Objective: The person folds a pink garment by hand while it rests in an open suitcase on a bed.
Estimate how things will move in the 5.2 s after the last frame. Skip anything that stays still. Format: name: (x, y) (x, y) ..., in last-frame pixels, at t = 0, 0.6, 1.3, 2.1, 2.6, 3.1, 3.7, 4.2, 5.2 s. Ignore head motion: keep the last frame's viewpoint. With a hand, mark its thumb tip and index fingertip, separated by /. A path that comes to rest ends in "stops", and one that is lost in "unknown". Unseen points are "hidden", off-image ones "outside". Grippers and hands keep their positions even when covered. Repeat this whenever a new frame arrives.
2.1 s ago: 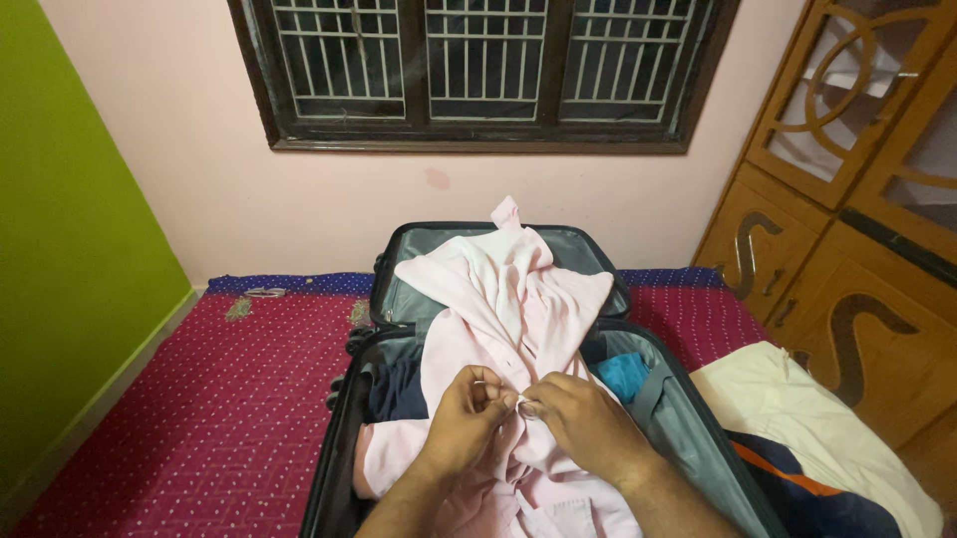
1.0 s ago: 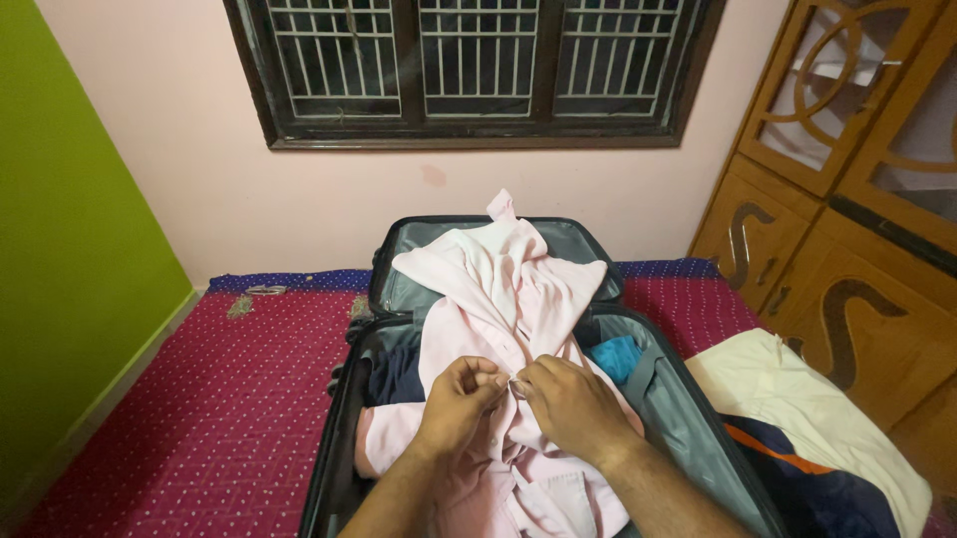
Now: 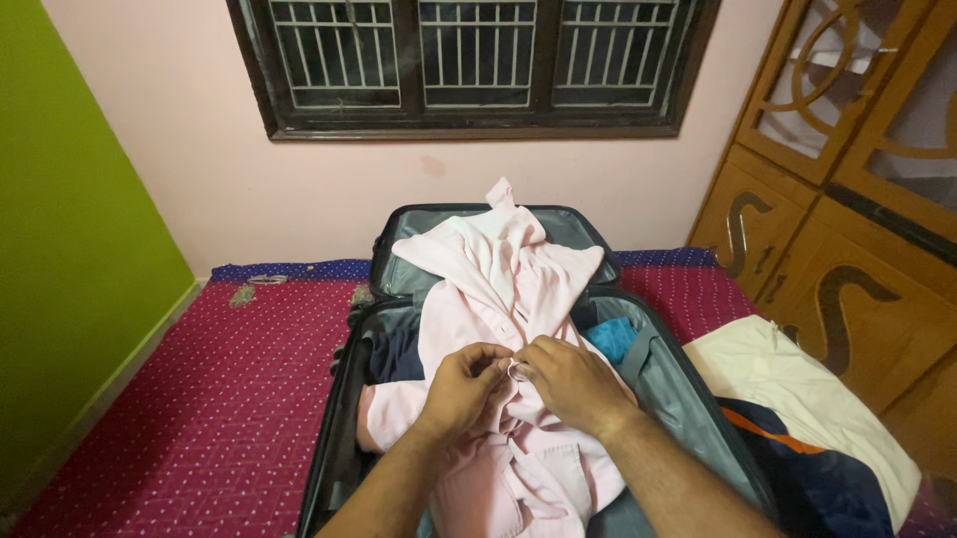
left hand: (506, 362)/(513, 362) (507, 360)/(515, 363) (510, 370)/(519, 363) (517, 376)/(518, 376) (519, 374)/(519, 376) (517, 378)/(513, 379) (513, 371)/(520, 362) (504, 383)/(519, 344) (494, 360)/(497, 337)
right hand: (519, 371)/(522, 363) (520, 369)/(529, 365) (523, 372)/(524, 365) (523, 378)/(524, 371) (527, 376)/(528, 371) (525, 377)/(526, 373) (527, 366)/(526, 357) (570, 346)/(558, 335) (543, 363)/(535, 346)

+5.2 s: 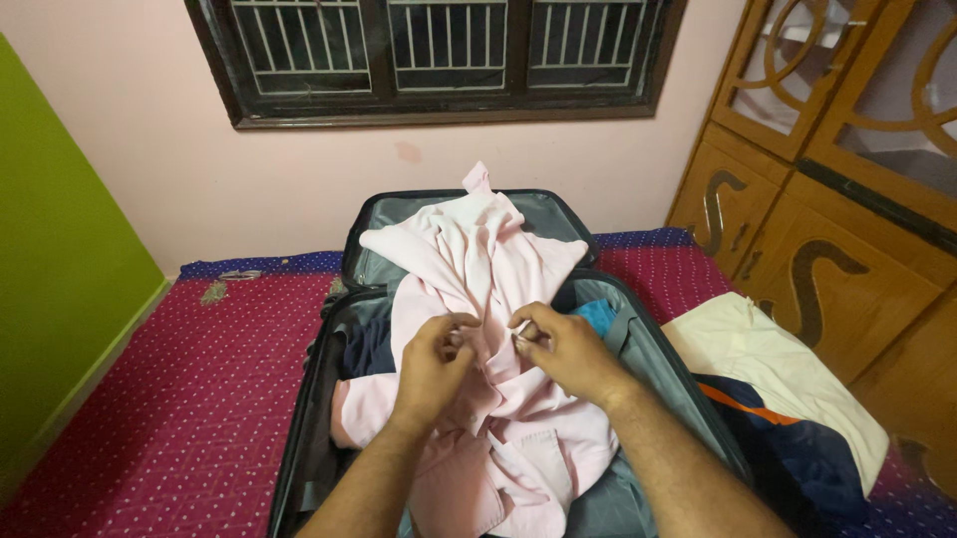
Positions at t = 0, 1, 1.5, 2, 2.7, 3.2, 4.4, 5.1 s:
left hand: (471, 346)/(472, 323) (485, 341)/(485, 351) (497, 360)/(495, 361) (486, 352)/(486, 326) (485, 345)/(479, 314) (488, 347)/(489, 336) stops
right hand: (519, 347)/(511, 330) (503, 353)/(498, 339) (503, 346)/(502, 342) (503, 357)/(497, 342) (502, 352)/(502, 343) (511, 346)/(506, 336) (501, 359)/(495, 345) (496, 356)/(500, 346)

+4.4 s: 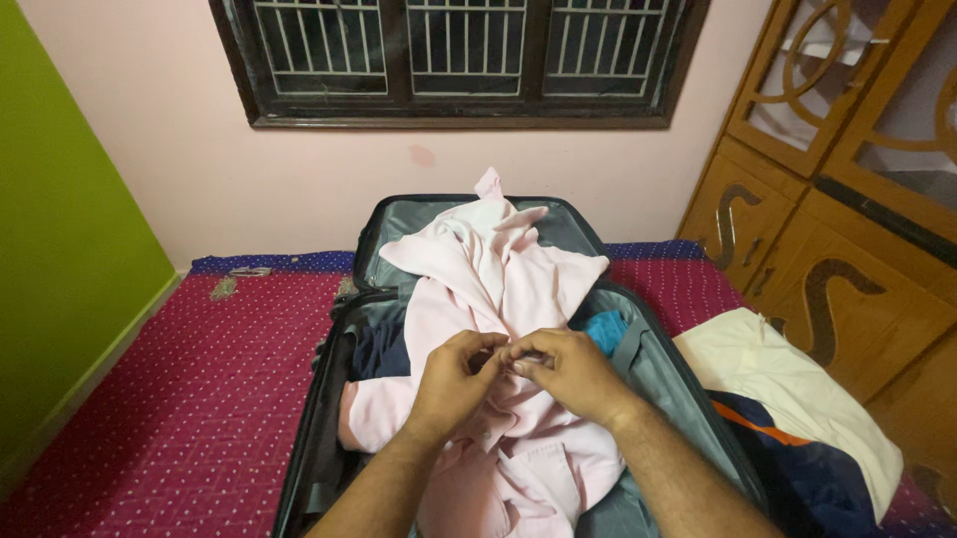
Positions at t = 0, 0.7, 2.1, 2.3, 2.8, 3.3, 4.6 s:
left hand: (499, 359)/(503, 342) (503, 360)/(501, 340) (498, 355)/(495, 325) (497, 356)/(495, 323) (495, 351)/(485, 312) (489, 362)/(476, 307) (491, 359)/(464, 293)
right hand: (515, 366)/(510, 352) (511, 364)/(515, 353) (515, 358)/(525, 347) (513, 358)/(525, 347) (512, 359)/(512, 338) (521, 368)/(483, 348) (519, 368)/(492, 341)

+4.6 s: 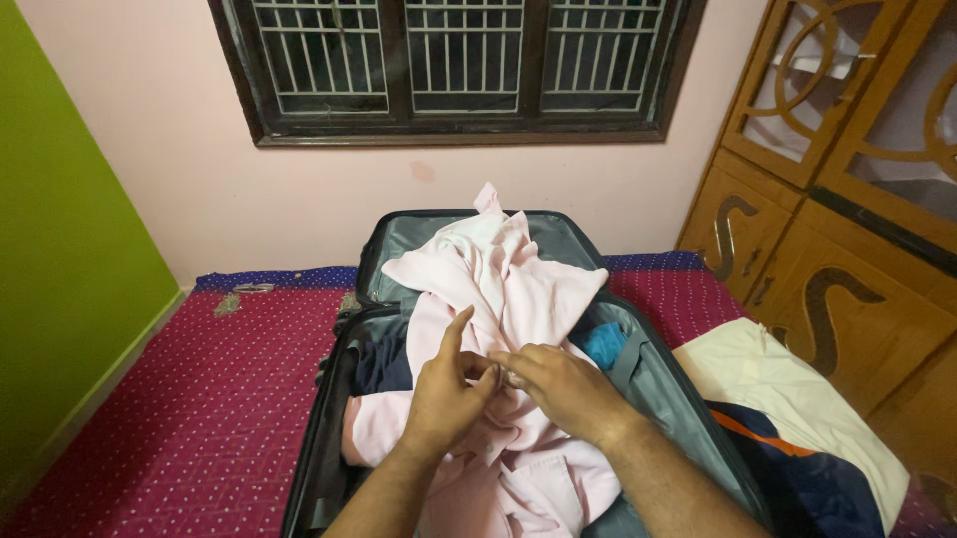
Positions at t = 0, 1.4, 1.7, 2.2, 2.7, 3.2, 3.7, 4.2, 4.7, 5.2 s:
pink shirt: (490, 350) (492, 352) (492, 353) (493, 355) (491, 355) (497, 354) (499, 359) (507, 365) stops
left hand: (492, 373)/(464, 308) (495, 374)/(471, 331) (497, 369)/(475, 333) (499, 369)/(484, 338) (489, 362)/(485, 340) (486, 359)/(467, 326) (463, 335)/(461, 322) (486, 379)/(486, 326) (473, 360)/(448, 298) (438, 335)/(398, 296)
right hand: (519, 382)/(493, 356) (518, 380)/(519, 373) (522, 377)/(511, 367) (517, 369)/(518, 363) (511, 378)/(517, 364) (501, 409)/(490, 394) (540, 357)/(530, 343) (565, 346)/(559, 334) (565, 366)/(558, 334) (589, 317)/(600, 319)

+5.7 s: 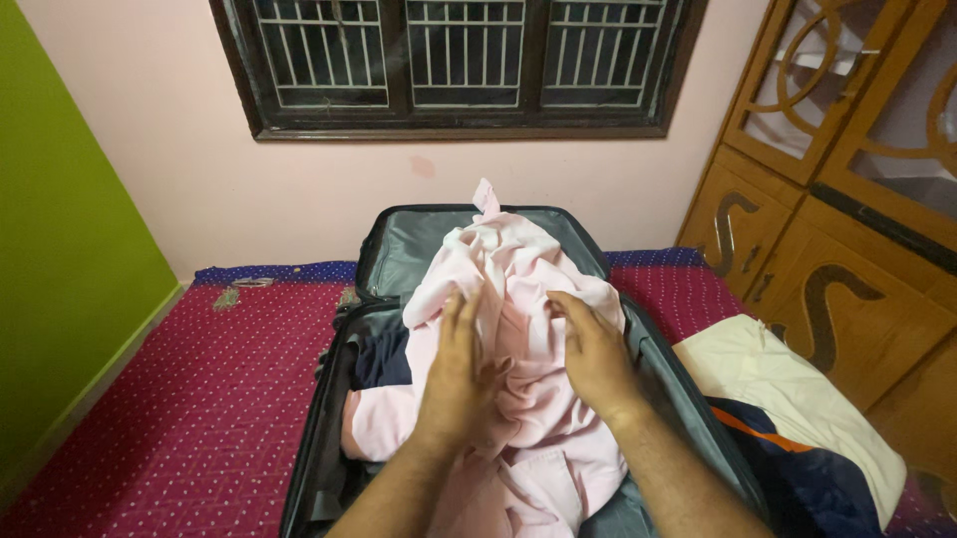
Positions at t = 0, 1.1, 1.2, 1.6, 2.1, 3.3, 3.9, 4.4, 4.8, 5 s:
left hand: (497, 364)/(475, 289) (450, 333)/(428, 293) (446, 331)/(418, 289) (419, 324)/(369, 297) (416, 332)/(359, 290) (477, 342)/(485, 320) (502, 356)/(502, 333) (500, 353)/(497, 332) (476, 344)/(477, 329) (485, 342)/(480, 330)
right hand: (564, 323)/(555, 290) (534, 357)/(515, 333) (534, 355)/(519, 331) (532, 365)/(531, 355) (526, 365)/(517, 348) (519, 360)/(512, 347) (519, 363)/(512, 348) (521, 353)/(520, 346) (517, 363)/(512, 353) (514, 369)/(508, 354)

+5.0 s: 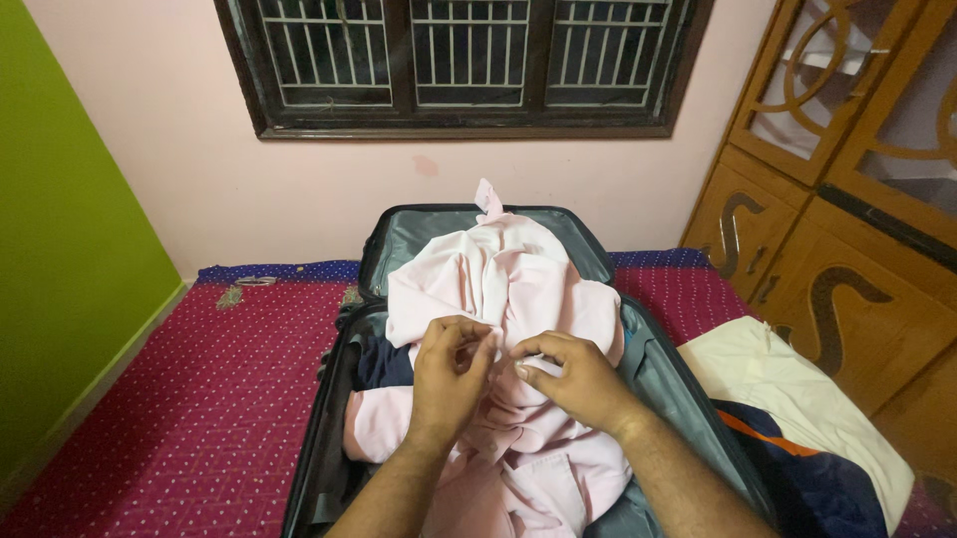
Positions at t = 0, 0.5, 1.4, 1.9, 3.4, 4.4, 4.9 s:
left hand: (489, 343)/(484, 332) (475, 338)/(477, 326) (474, 340)/(450, 314) (471, 334)/(453, 324) (509, 362)/(507, 327) (507, 355)/(498, 324) (498, 344)/(493, 317)

